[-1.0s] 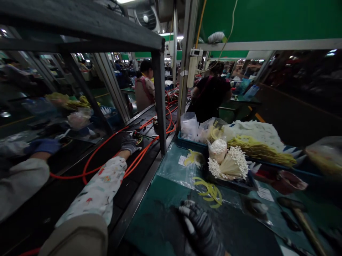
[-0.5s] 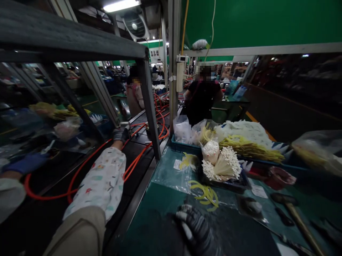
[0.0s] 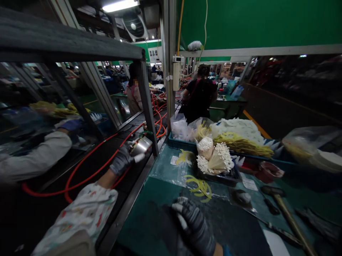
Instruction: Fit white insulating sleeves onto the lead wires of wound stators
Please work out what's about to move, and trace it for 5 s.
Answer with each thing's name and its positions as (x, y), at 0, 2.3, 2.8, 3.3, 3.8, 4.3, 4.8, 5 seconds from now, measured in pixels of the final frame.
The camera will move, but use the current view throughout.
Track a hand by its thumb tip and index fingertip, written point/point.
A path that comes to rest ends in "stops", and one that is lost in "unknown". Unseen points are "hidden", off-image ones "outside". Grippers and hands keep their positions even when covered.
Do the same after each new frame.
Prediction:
wound stator with orange cable: (141, 148) (180, 216) (175, 210) (173, 208) (171, 206) (174, 209) stops
green curved insert: hidden hidden hidden (200, 229) (222, 233) (192, 224) (189, 223) (191, 216)
left hand: (146, 149)/(140, 145) (171, 244)/(173, 225) (205, 196)/(200, 189) unknown

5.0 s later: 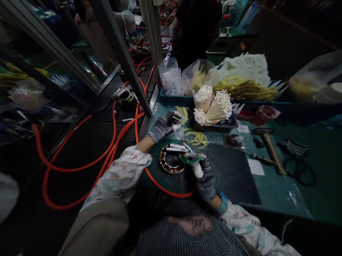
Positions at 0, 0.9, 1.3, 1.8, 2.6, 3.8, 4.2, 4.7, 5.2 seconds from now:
wound stator with orange cable: (173, 159) (173, 159) (172, 159) (169, 164) (163, 167) (171, 172) (171, 171) (179, 167) (164, 158)
green curved insert: (189, 160) (193, 157) (187, 160) (177, 165) hidden hidden hidden hidden (165, 169)
yellow curved insulating strip: (182, 118) (193, 158) hidden hidden hidden hidden hidden hidden hidden
left hand: (180, 126)/(180, 123) (187, 163)/(187, 162) (172, 154)/(171, 139) unknown
right hand: (192, 159)/(190, 158) (194, 156)/(192, 155) (184, 162)/(182, 160) (175, 170)/(171, 162) (161, 182)/(154, 179) (174, 181)/(174, 160) (175, 179)/(179, 159) (182, 175)/(179, 169) (169, 159)/(167, 157)

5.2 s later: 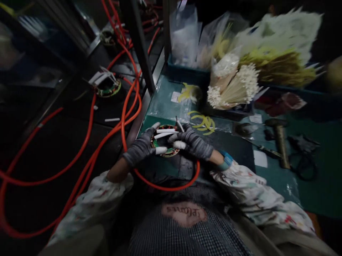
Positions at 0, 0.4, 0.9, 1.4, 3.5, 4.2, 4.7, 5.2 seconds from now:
wound stator with orange cable: (166, 141) (168, 139) (169, 139) (169, 139) (166, 139) (173, 142) stops
green curved insert: (167, 152) hidden hidden hidden hidden (180, 147) stops
white cable tie: hidden (241, 108) (210, 136) (178, 163) hidden hidden hidden hidden
white cable tie: hidden hidden hidden hidden hidden (230, 100) (207, 152) (184, 170)
left hand: (167, 150)/(163, 124) (169, 155)/(175, 146) (175, 152)/(173, 144) (174, 155)/(169, 149) unknown
right hand: (172, 142)/(169, 140) (226, 114)/(230, 109) unknown

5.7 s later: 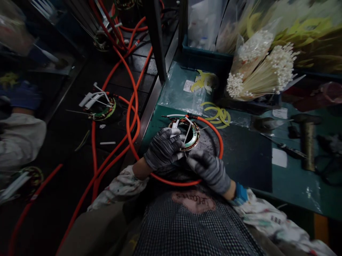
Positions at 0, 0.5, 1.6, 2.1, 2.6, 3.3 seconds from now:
wound stator with orange cable: (185, 135) (184, 135) (183, 131) (182, 134) (185, 135) (186, 150)
white cable tie: (187, 141) (190, 149) hidden (181, 150) (184, 151) (193, 180)
small metal snips: hidden hidden hidden (265, 126) (202, 149) (200, 164)
left hand: (185, 151)/(184, 146) (186, 152)/(183, 146) (181, 147)/(184, 145) (170, 133)/(176, 122) (186, 128)/(184, 121) (183, 160)/(188, 146)
right hand: (191, 160)/(188, 156) (190, 144)/(184, 142) (174, 140)/(171, 145) (269, 124)/(278, 124) (210, 158)/(212, 150) (196, 167)/(192, 159)

